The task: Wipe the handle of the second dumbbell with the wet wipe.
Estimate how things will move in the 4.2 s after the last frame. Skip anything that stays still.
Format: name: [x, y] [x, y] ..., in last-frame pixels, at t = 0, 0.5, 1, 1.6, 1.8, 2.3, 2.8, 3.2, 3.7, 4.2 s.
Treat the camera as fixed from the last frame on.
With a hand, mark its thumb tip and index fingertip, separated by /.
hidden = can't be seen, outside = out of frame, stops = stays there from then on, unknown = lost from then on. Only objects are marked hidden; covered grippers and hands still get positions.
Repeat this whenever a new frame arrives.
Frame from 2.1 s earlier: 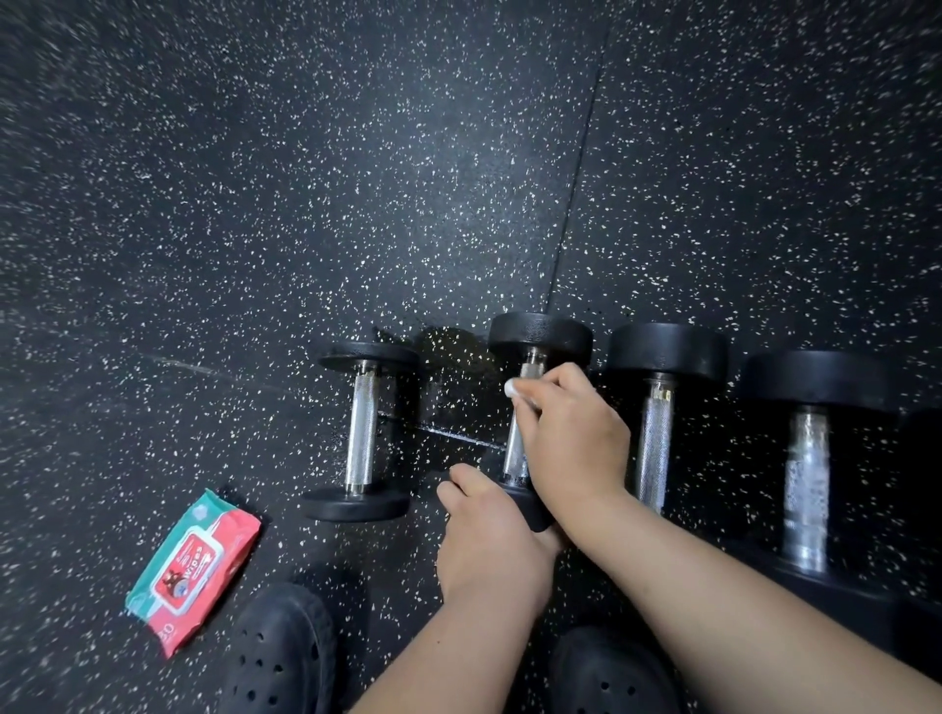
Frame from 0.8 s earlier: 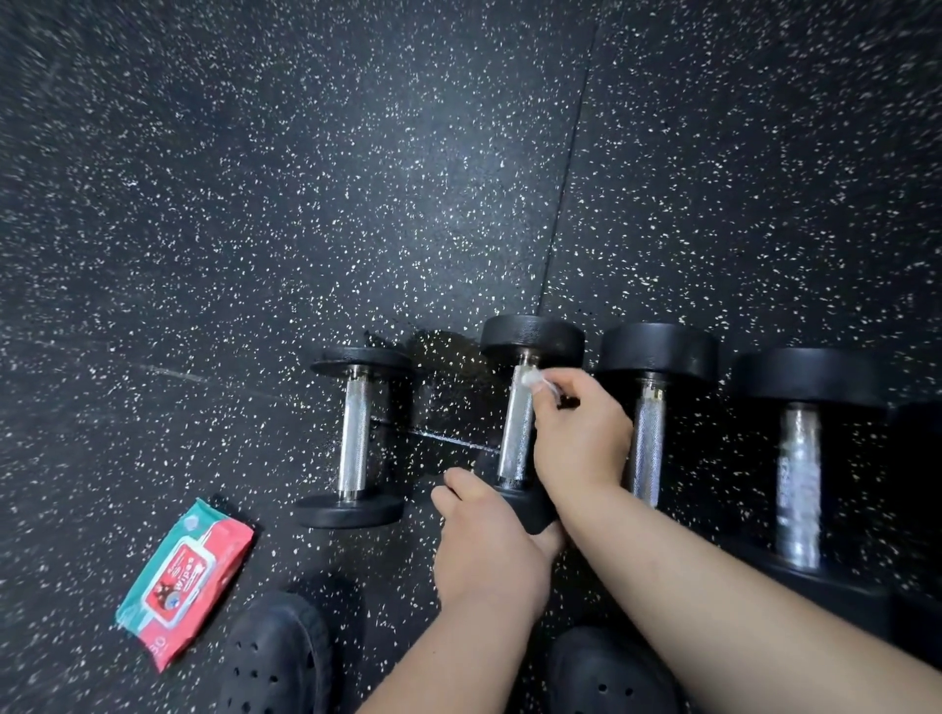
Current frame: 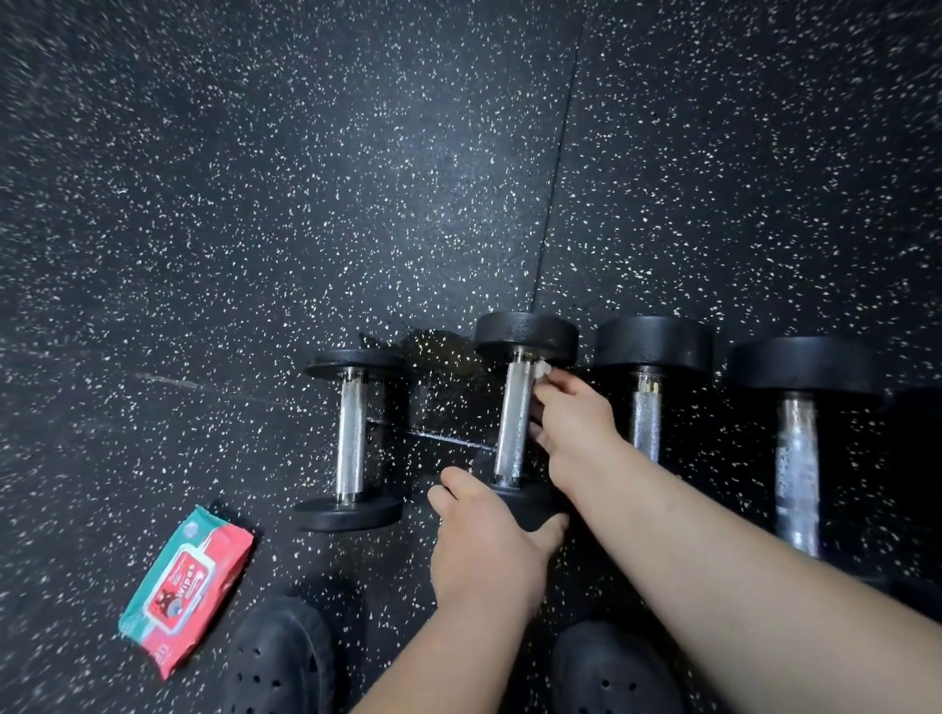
small white wet wipe: [542, 369] [539, 379] [500, 394] [536, 396] [537, 404] [532, 400] [533, 400] [530, 397] [527, 392] [508, 396]
right hand: [534, 382]/[535, 370] [532, 380]/[514, 377] [530, 402]/[498, 394] [538, 403]/[522, 383] [531, 406]/[525, 402] [535, 400]/[534, 401] [535, 399]/[536, 402] [532, 395]/[532, 400] [528, 394]/[528, 397] [512, 407]/[511, 394]

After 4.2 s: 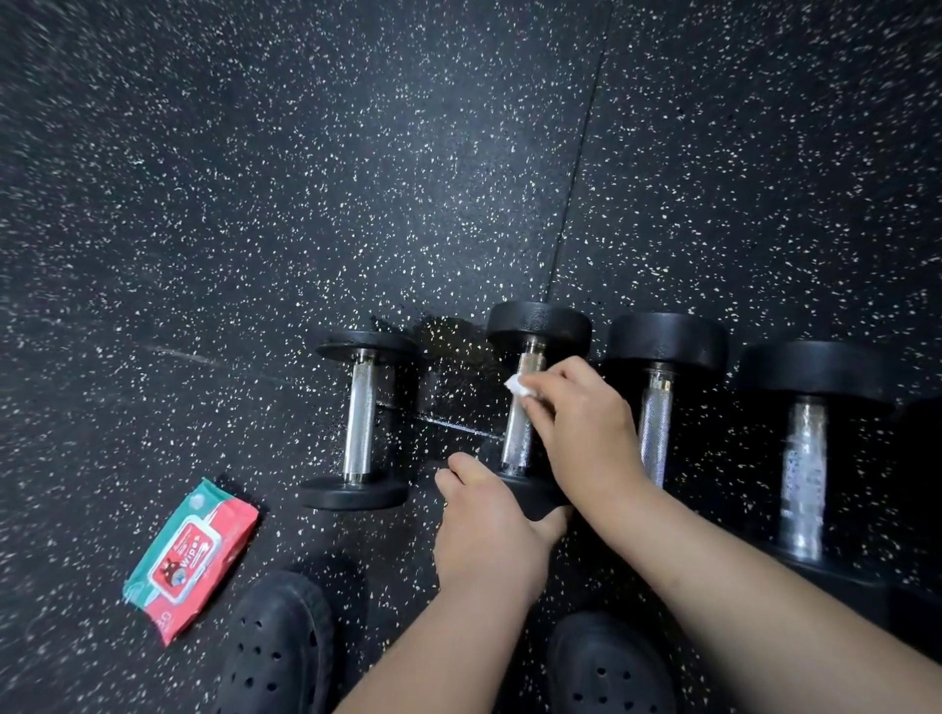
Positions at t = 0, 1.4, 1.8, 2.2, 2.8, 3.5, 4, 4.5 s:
small white wet wipe: [520, 386] [514, 389] [527, 395] [546, 394] [544, 397] [508, 406] [506, 408] [497, 407]
left hand: [567, 507]/[474, 469] [570, 507]/[477, 473] [569, 504]/[474, 470] [570, 506]/[480, 474] [572, 506]/[477, 470] [567, 505]/[469, 466] [567, 506]/[470, 465] [552, 500]/[454, 462]
right hand: [523, 397]/[523, 384] [520, 390]/[532, 390] [528, 396]/[536, 398] [543, 388]/[543, 389] [543, 397]/[542, 396] [535, 420]/[527, 402] [534, 416]/[515, 398] [523, 415]/[506, 396]

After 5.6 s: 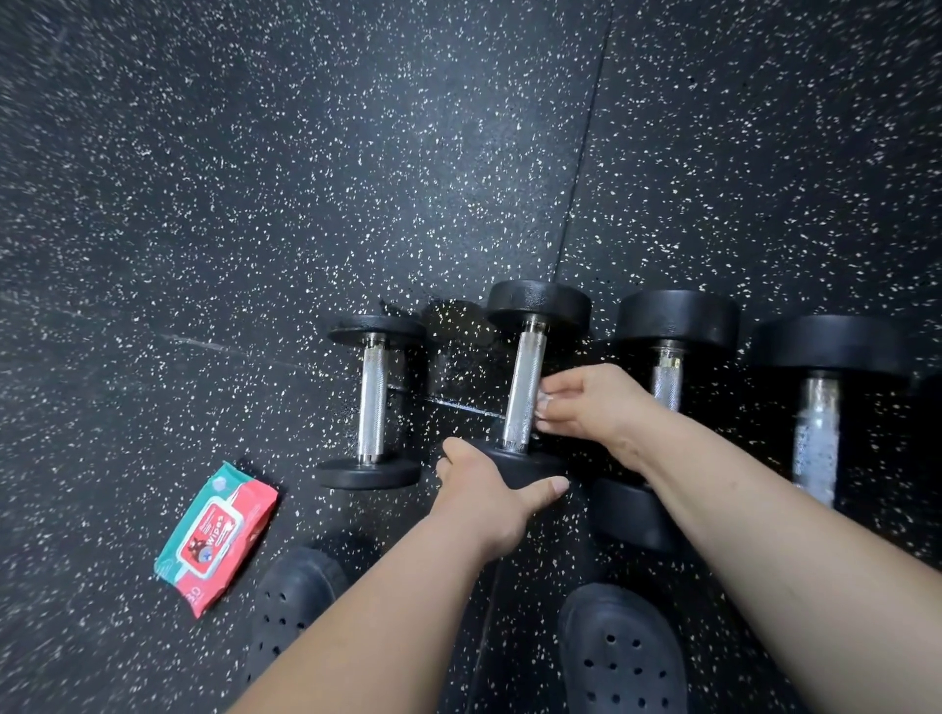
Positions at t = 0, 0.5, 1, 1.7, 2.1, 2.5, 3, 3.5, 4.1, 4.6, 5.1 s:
small white wet wipe: [542, 400] [544, 394] [545, 393] [539, 405] [540, 397] [530, 397] [522, 411] [517, 401] [493, 402] [519, 382] [550, 390]
left hand: [563, 475]/[465, 453] [564, 476]/[469, 455] [565, 476]/[469, 457] [568, 478]/[468, 452] [575, 482]/[481, 460] stops
right hand: [539, 414]/[536, 396] [547, 395]/[550, 384] [542, 401]/[546, 401] [532, 407]/[538, 408] [540, 400]/[535, 395] [537, 403]/[521, 391] [532, 420]/[510, 411] [543, 420]/[536, 417] [515, 384]/[520, 395] [516, 387]/[533, 389] [550, 400]/[557, 394]

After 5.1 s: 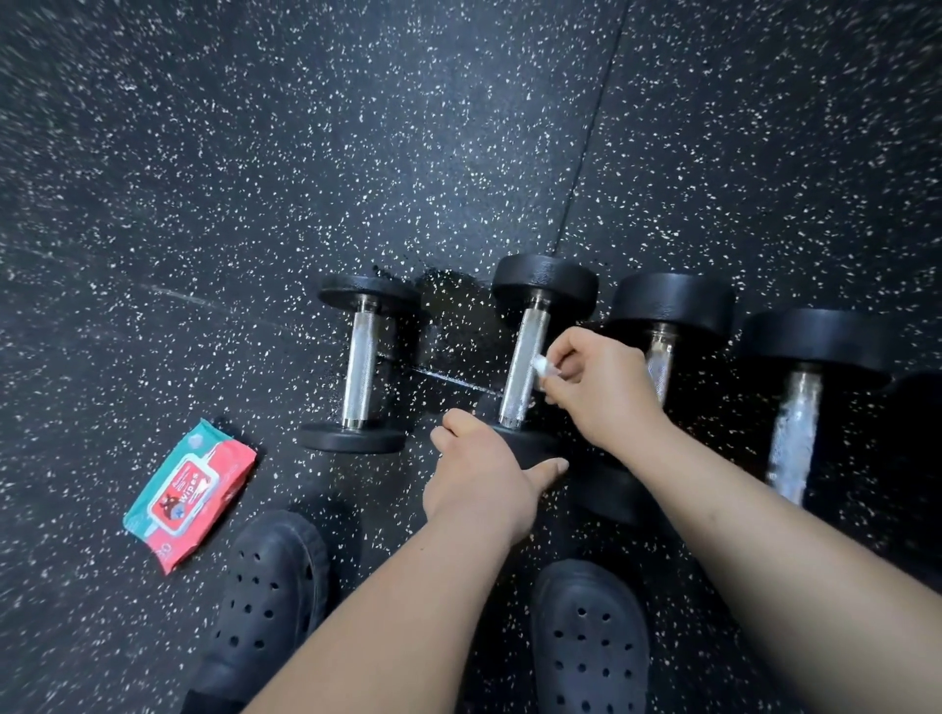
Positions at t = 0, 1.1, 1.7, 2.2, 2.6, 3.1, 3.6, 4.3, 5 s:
small white wet wipe: [542, 367] [541, 397] [534, 404] [500, 392] [501, 384] [533, 393] [508, 387] [497, 400] [492, 389]
right hand: [541, 376]/[549, 370] [538, 386]/[549, 382] [540, 402]/[534, 379] [538, 414]/[512, 396] [541, 411]/[519, 394] [540, 385]/[535, 382] [535, 395]/[521, 397] [500, 385]/[480, 398] [493, 374]/[470, 384]

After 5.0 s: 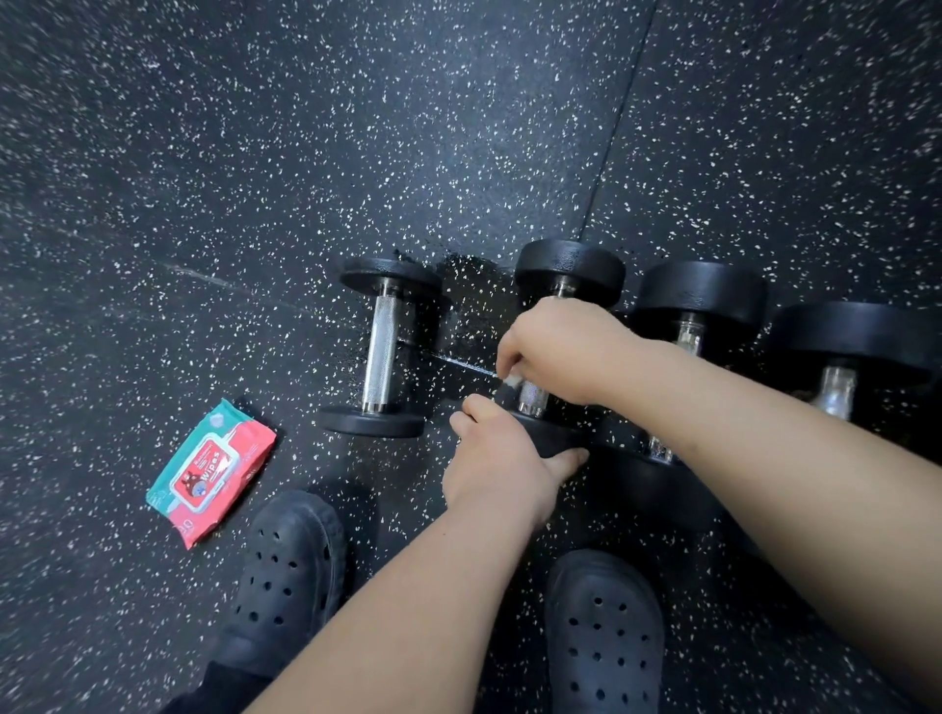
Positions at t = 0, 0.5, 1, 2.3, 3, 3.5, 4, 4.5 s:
small white wet wipe: [514, 377] [530, 394] [508, 396] [510, 402] [529, 404] [542, 405] [509, 399] [512, 401]
right hand: [515, 362]/[492, 371] [549, 407]/[524, 401] [540, 413]/[535, 408] [516, 390]/[508, 401] [558, 402]/[540, 408] [552, 414]/[564, 384] [558, 425]/[532, 392] [564, 425]/[544, 410]

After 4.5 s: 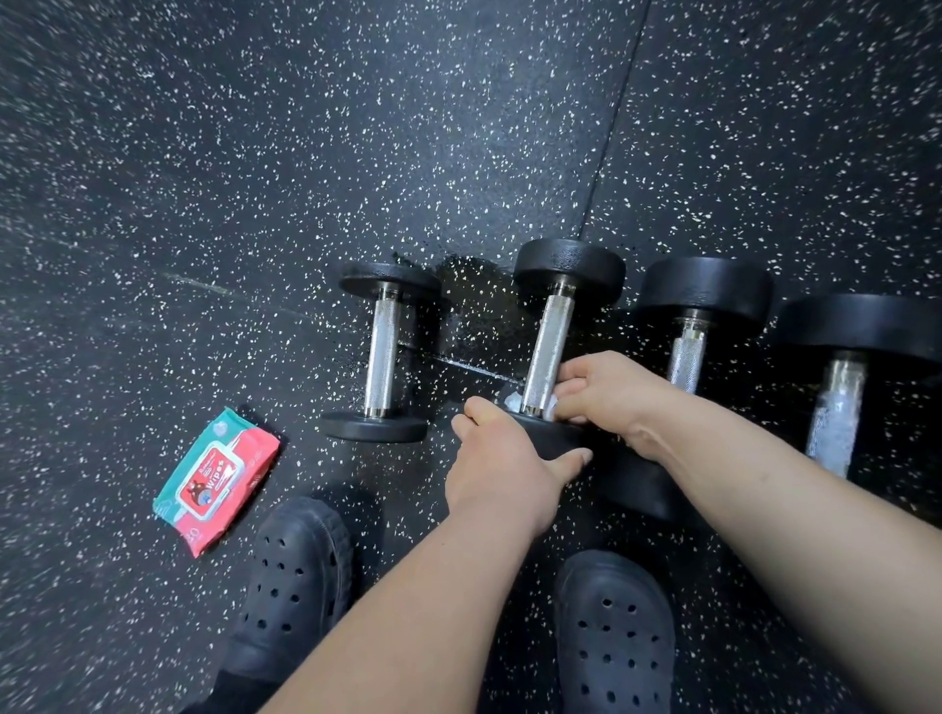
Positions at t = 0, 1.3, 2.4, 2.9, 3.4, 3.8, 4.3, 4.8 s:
small white wet wipe: [515, 402] hidden [534, 404] [549, 401] [522, 399] [544, 402] [505, 402] [582, 393]
left hand: [588, 455]/[495, 422] [588, 456]/[496, 417] [586, 452]/[490, 419] [586, 452]/[492, 420] [587, 454]/[492, 420] [587, 454]/[492, 421] [589, 456]/[495, 417] [579, 441]/[452, 390]
right hand: [568, 425]/[548, 410] [509, 366]/[514, 378] [554, 399]/[549, 398] [549, 415]/[565, 410] [549, 413]/[549, 418] [551, 407]/[552, 413] [528, 384]/[521, 398] [581, 388]/[578, 387]

